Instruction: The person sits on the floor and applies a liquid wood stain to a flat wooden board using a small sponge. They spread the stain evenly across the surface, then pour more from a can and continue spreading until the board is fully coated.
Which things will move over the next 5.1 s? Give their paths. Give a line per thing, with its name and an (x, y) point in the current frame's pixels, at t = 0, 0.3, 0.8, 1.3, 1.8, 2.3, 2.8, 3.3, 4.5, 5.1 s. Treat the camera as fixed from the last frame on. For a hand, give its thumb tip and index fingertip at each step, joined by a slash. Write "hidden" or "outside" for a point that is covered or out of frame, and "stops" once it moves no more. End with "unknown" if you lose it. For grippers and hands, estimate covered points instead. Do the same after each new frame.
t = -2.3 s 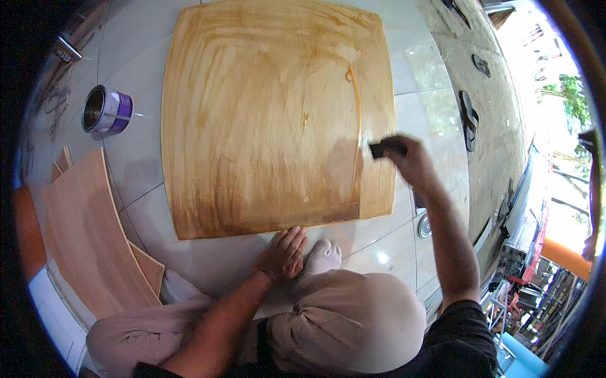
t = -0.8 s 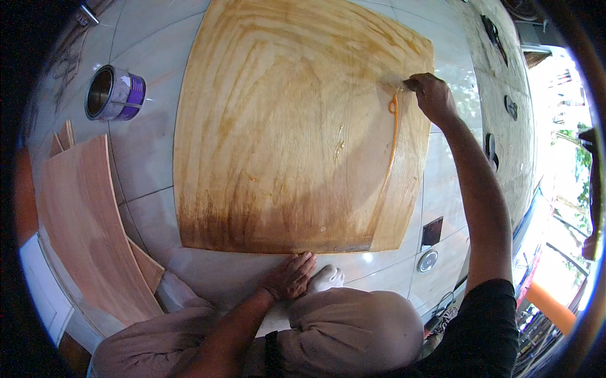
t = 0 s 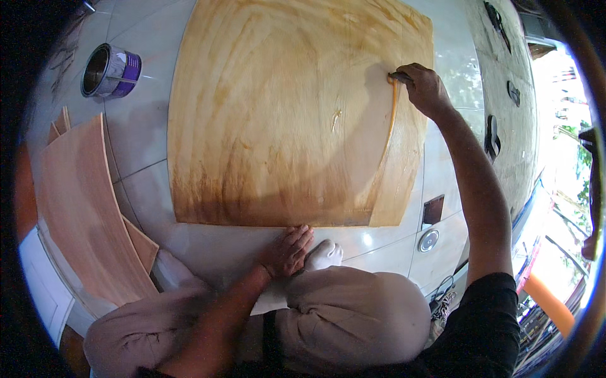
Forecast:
small black flat spreader: (401, 77) (393, 109) (372, 184) (396, 170) (398, 67) (396, 61) (367, 45) (397, 77) (357, 209) (405, 81)
right hand: (406, 76)/(397, 71) (400, 112)/(391, 106) (376, 194)/(369, 183) (398, 175)/(395, 166) (400, 67)/(402, 63) (395, 60)/(402, 61) (369, 45)/(362, 42) (403, 77)/(394, 71) (361, 218)/(356, 205) (402, 81)/(410, 79)

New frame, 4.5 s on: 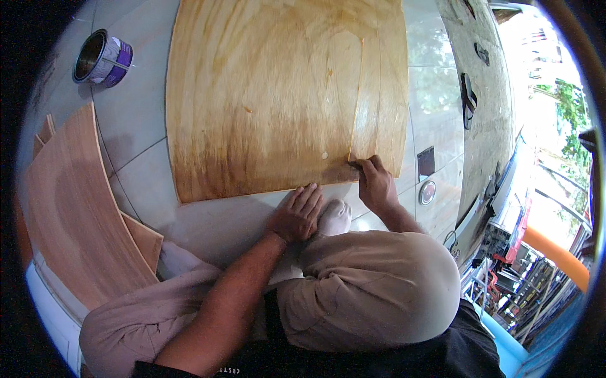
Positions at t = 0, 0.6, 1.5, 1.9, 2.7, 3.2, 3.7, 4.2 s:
small black flat spreader: (357, 165) (382, 44) (357, 28) (354, 41) (354, 140) (371, 87) (354, 46) (349, 136)
left hand: (315, 219)/(320, 196) (314, 223)/(321, 202) (321, 226)/(326, 204) (320, 226)/(325, 202) (316, 220)/(322, 198) (306, 226)/(314, 212) (201, 207)/(163, 164) (211, 204)/(165, 171)
right hand: (362, 174)/(356, 162) (381, 43)/(387, 42) (353, 28)/(354, 25) (358, 39)/(352, 37) (359, 148)/(349, 137) (370, 90)/(370, 83) (355, 46)/(352, 42) (353, 140)/(346, 136)

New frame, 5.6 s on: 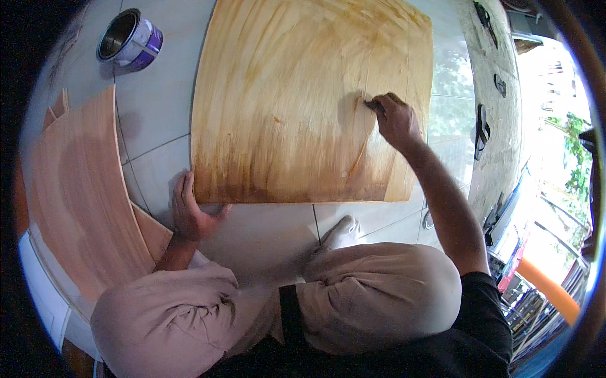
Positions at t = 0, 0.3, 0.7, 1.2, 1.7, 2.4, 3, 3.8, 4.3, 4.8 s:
small black flat spreader: (374, 106) (360, 155) (372, 141) (383, 44) (373, 66) (349, 176) (371, 55) (369, 103) (356, 65) (324, 173)
right hand: (377, 106)/(374, 102) (363, 160)/(359, 154) (369, 145)/(368, 140) (384, 46)/(386, 41) (377, 66)/(375, 60) (354, 174)/(349, 165) (375, 57)/(373, 52) (365, 108)/(365, 100) (359, 67)/(359, 65) (331, 179)/(322, 169)

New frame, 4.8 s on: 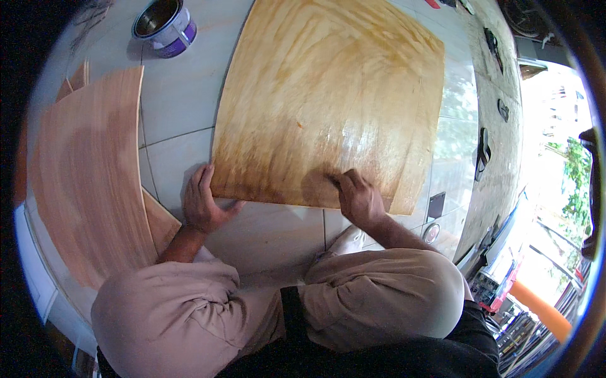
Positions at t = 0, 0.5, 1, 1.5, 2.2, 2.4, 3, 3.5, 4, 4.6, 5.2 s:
small black flat spreader: (336, 180) (430, 77) (409, 112) (419, 76) (413, 98) (419, 82) (433, 80) (434, 76) (370, 134) (306, 145) (377, 181)
left hand: (242, 199)/(211, 165) (237, 205)/(207, 170) (236, 206)/(207, 170) (235, 210)/(205, 175) (238, 209)/(208, 175) (237, 207)/(208, 174) stops
right hand: (342, 187)/(335, 177) (429, 75)/(430, 71) (415, 112)/(412, 105) (423, 80)/(416, 73) (417, 98)/(413, 93) (419, 84)/(417, 79) (433, 80)/(432, 74) (432, 74)/(434, 72) (373, 141)/(364, 131) (316, 156)/(305, 142) (381, 185)/(379, 174)

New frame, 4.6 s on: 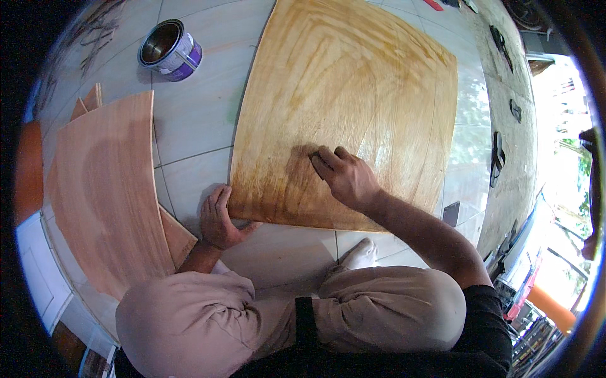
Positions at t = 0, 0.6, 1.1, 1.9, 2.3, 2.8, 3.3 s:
small black flat spreader: (316, 162) (390, 194) (387, 223) (446, 165) (426, 210) (438, 183) (427, 222)
right hand: (326, 172)/(316, 159) (393, 197)/(391, 187) (387, 226)/(388, 216) (443, 172)/(439, 164) (430, 214)/(427, 203) (438, 186)/(435, 179) (427, 231)/(427, 219)

